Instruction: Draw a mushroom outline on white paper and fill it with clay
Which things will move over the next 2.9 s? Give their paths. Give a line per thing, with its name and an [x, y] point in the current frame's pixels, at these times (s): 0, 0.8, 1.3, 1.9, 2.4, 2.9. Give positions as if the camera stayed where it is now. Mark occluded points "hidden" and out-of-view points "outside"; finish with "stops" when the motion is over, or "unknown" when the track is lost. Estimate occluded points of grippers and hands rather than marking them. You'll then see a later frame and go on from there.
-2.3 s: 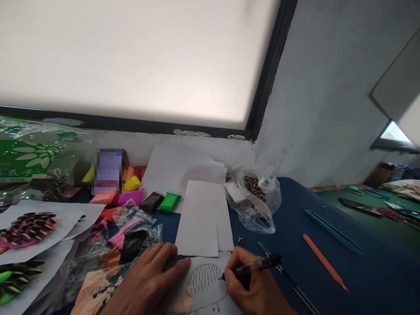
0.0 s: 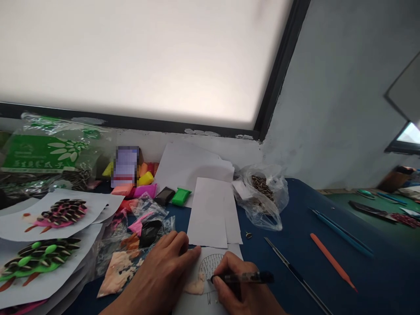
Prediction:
black marker pen: [241, 278] [250, 274] stops

